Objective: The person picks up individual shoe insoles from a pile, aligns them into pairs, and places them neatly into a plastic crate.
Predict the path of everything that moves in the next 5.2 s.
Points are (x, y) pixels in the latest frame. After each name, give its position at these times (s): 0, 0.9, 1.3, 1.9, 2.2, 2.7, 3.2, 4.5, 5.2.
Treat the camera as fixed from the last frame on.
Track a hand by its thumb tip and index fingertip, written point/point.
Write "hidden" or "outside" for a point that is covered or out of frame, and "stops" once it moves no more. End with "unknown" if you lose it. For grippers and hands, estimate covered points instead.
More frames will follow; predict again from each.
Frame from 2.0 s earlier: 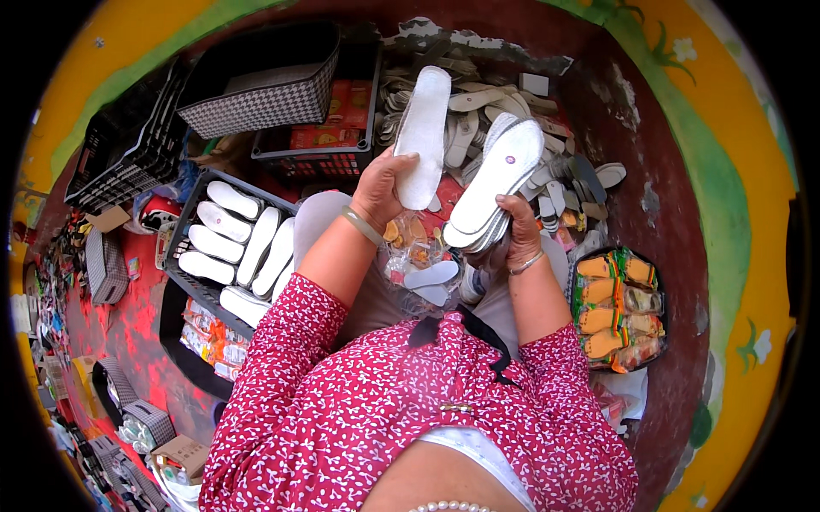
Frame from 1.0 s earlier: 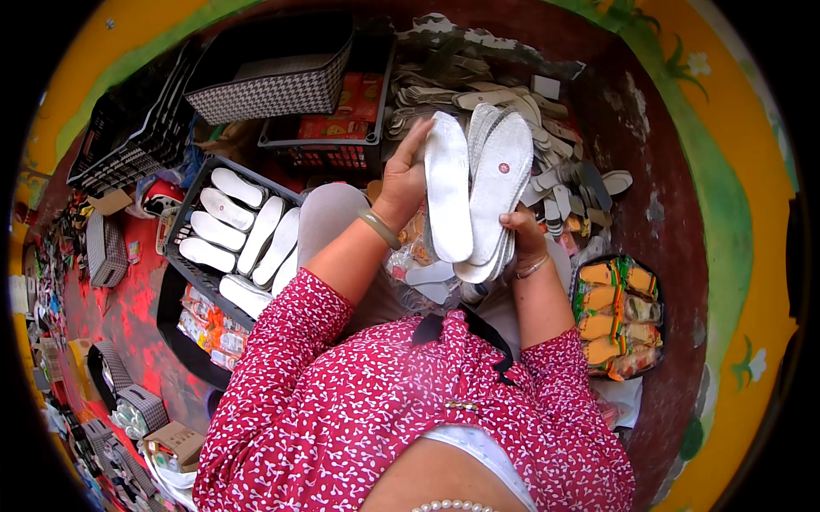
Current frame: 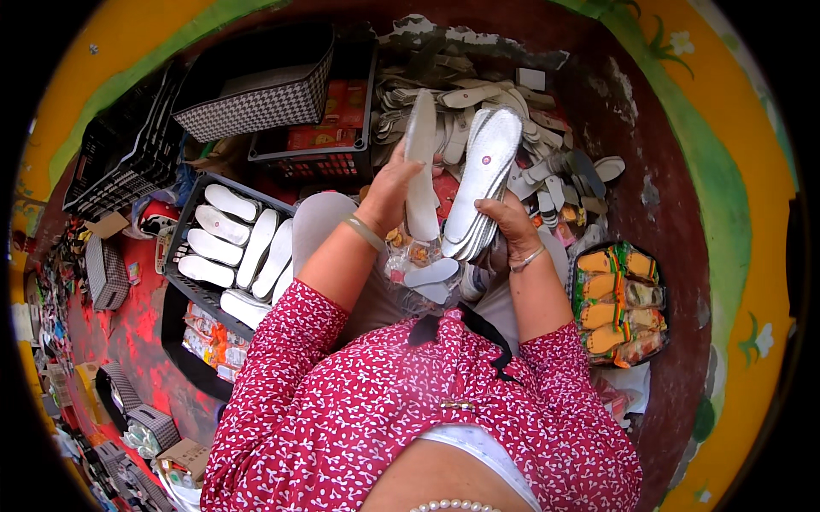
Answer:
small bunch of white insoles: (420, 166) (423, 162) (438, 180) (438, 181) (436, 182) (434, 179) (439, 166) (454, 170) (466, 173)
thick stack of white insoles: (482, 182) (474, 182) (468, 177) (466, 179) (471, 179) (471, 182) (481, 185) hidden (598, 309)
grey cloth rag: hidden hidden hidden hidden hidden hidden hidden (578, 292) (497, 210)
left hand: (424, 164)/(424, 137) (452, 175)/(443, 159) (465, 193)/(464, 172) (463, 196)/(459, 176) (462, 196)/(458, 175) (449, 185)/(455, 177) (432, 169)/(445, 175) (453, 182)/(462, 174) (445, 166)/(459, 177)
right hand: (481, 202)/(468, 182) (468, 202)/(457, 185) (452, 210)/(450, 192) (447, 214)/(448, 193) (454, 209)/(451, 190) (457, 207)/(454, 191) (478, 202)/(464, 185) (590, 238)/(584, 230) (504, 161)/(499, 170)

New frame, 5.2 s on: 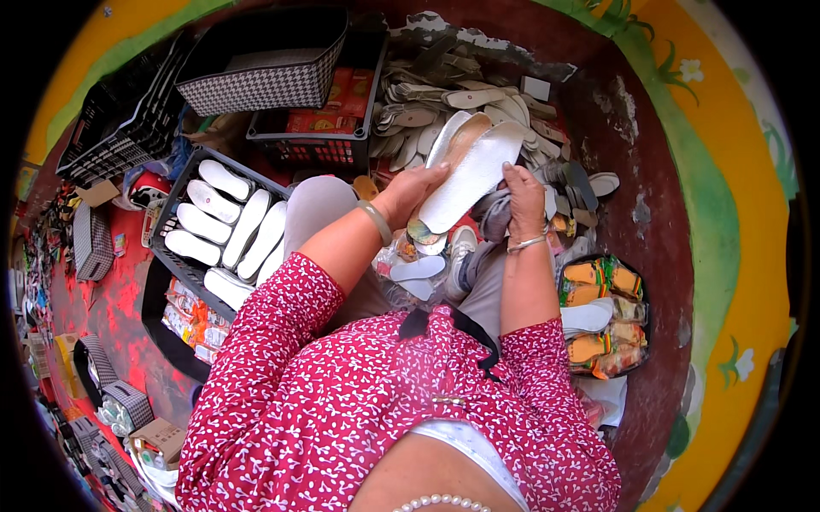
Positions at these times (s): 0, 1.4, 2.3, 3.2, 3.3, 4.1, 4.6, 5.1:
small bunch of white insoles: (466, 173) (429, 165) (460, 187) (457, 215) (457, 219) (454, 219) (458, 210) (464, 208)
grey cloth rag: (493, 212) (526, 219) (474, 234) (498, 247) (497, 249) (507, 224) stops
left hand: (448, 163)/(459, 175) (412, 132)/(448, 138) (465, 198)/(470, 189) (464, 209)/(475, 231) (465, 212)/(474, 236) (465, 221)/(469, 228) (466, 223)/(474, 217) (461, 228)/(474, 206)
right hand: (505, 164)/(499, 173) (542, 173)/(525, 165) (475, 178)/(481, 191) (525, 181)/(500, 152) (518, 182)/(500, 149) (502, 187)/(507, 181) (500, 178)/(505, 170) (507, 182)/(514, 172)

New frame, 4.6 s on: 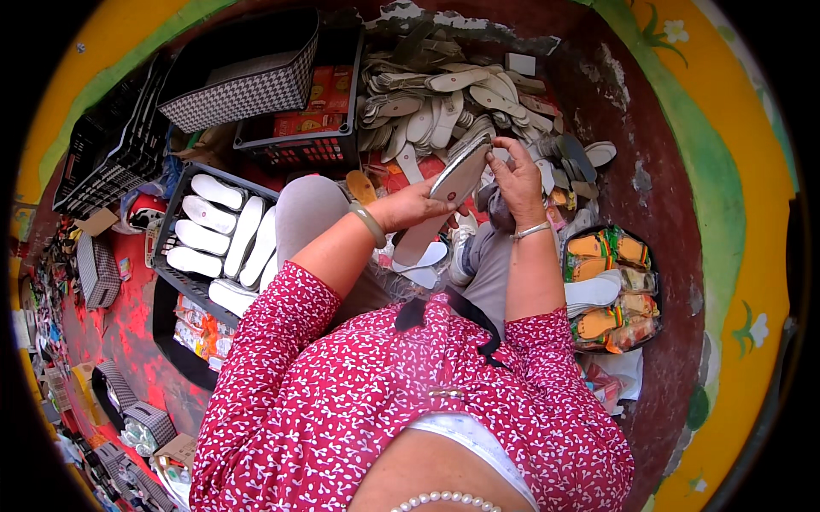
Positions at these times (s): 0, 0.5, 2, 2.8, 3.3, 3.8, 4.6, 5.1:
small bunch of white insoles: (448, 195) (453, 192) (442, 209) (439, 220) (451, 142) (394, 147) (384, 154) (385, 152)
grey cloth rag: (495, 205) (500, 207) (496, 212) (504, 227) (504, 209) (455, 241) (451, 259) (454, 254)
left hand: (456, 206)/(466, 200) (452, 212)/(464, 188) (456, 204)/(464, 176) (455, 207)/(465, 189) (382, 127)/(398, 96) (345, 108)/(354, 103) (339, 106)/(342, 91) (337, 107)/(342, 89)
right hand: (488, 157)/(493, 148) (495, 161)/(501, 149) (490, 163)/(495, 158) (486, 177)/(478, 173) (510, 157)/(496, 156) (454, 173)/(441, 175) (436, 196)/(424, 202) (444, 183)/(424, 189)

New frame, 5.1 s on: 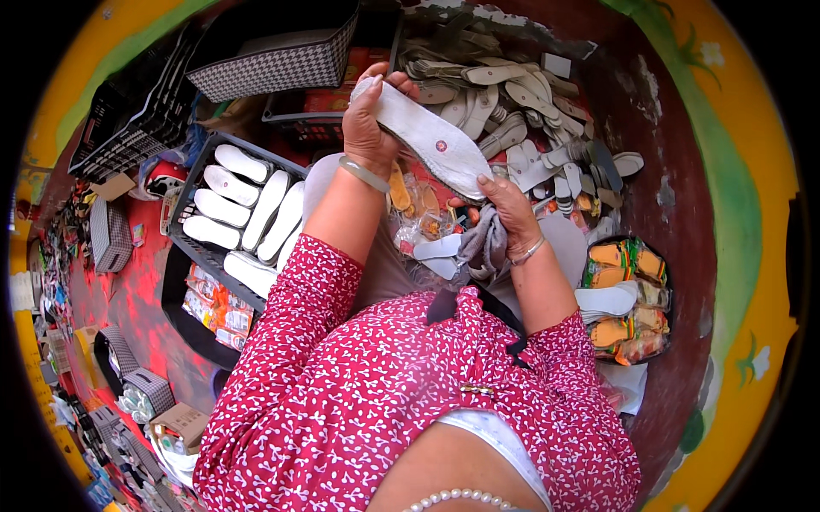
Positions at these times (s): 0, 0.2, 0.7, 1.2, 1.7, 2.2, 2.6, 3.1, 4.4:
small bunch of white insoles: (425, 137) (426, 132) (419, 134) (417, 134) (414, 130) (424, 120) (424, 134) (427, 139) (424, 126)
grey cloth rag: (484, 246) (478, 241) (476, 239) (474, 240) (473, 242) (472, 234) (473, 247) (479, 251) (465, 242)
left hand: (380, 86)/(386, 69) (413, 102)/(417, 77) (402, 96)/(411, 94) (401, 96)/(416, 91) (409, 102)/(423, 81) (448, 138)/(451, 92) (408, 97)/(418, 72) (385, 78)/(391, 70) (430, 109)/(436, 99)
right hand: (482, 174)/(460, 178) (476, 172)/(456, 174) (461, 194)/(449, 177) (461, 192)/(450, 183) (463, 181)/(447, 188) (472, 171)/(458, 176) (468, 181)/(458, 181) (471, 184)/(458, 183) (457, 174)/(452, 152)

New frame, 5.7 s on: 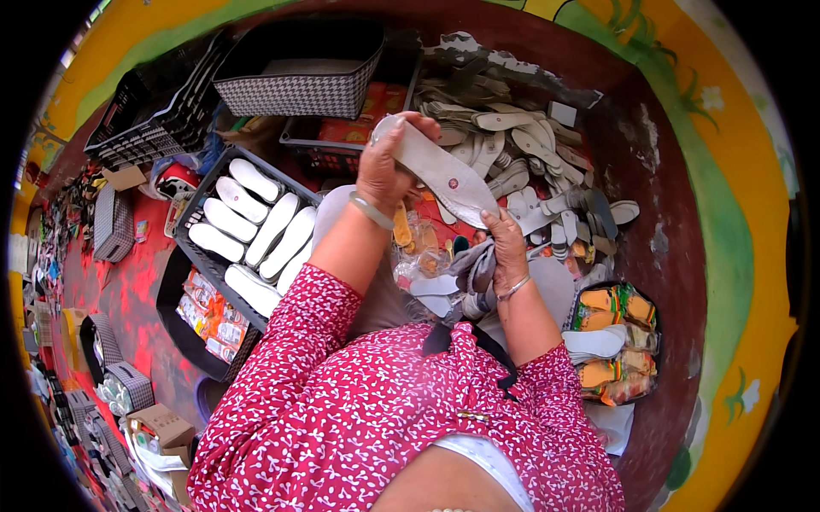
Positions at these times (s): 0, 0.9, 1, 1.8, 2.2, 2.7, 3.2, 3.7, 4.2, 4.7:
small bunch of white insoles: (439, 172) (476, 232) (474, 231) (460, 246) (456, 231) (441, 199) (435, 201) stops
grey cloth rag: (477, 275) (522, 256) (518, 252) (519, 251) (528, 245) (481, 287) (473, 293) stops
left hand: (402, 123)/(415, 116) (486, 214)/(492, 213) (484, 215)/(490, 214) (477, 228)/(477, 231) (467, 202)/(471, 206) (439, 168)/(444, 170) (434, 167)/(442, 150) (408, 153)/(432, 130) (419, 151)/(427, 135) (431, 159)/(425, 153)
right hand: (483, 213)/(479, 209) (522, 200)/(515, 202) (517, 198)/(515, 210) (504, 192)/(507, 198) (551, 189)/(540, 198) (450, 232)/(442, 233) (448, 246)/(434, 242) (454, 256)/(437, 250) (456, 247)/(443, 246) (457, 250)/(447, 249)

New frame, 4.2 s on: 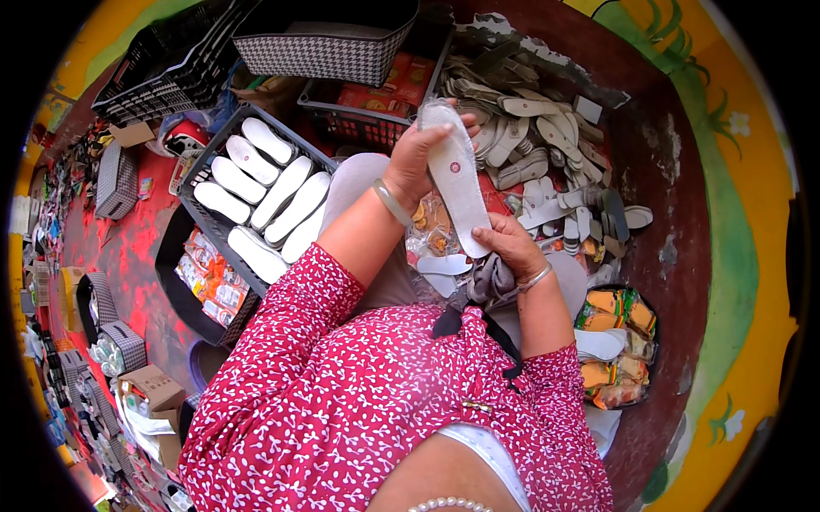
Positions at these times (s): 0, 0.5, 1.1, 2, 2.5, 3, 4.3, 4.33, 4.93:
small bunch of white insoles: (457, 179) (456, 181) (460, 185) (492, 137) (241, 139) (261, 204) (307, 202) stops
grey cloth rag: (489, 282) (491, 281) (496, 280) (493, 272) (505, 277) (504, 270) (500, 275) stops
left hand: (450, 126)/(459, 110) (460, 135)/(454, 129) (450, 123)/(451, 120) (488, 165)/(489, 145) (241, 172)/(239, 154) (256, 222)/(257, 213) (303, 224)/(305, 209) stops
right hand: (476, 229)/(462, 226) (476, 233)/(465, 230) (486, 233)/(475, 233) (503, 197)/(492, 206) (514, 201)/(503, 215) (505, 203)/(499, 216) (494, 214)/(488, 226) stops

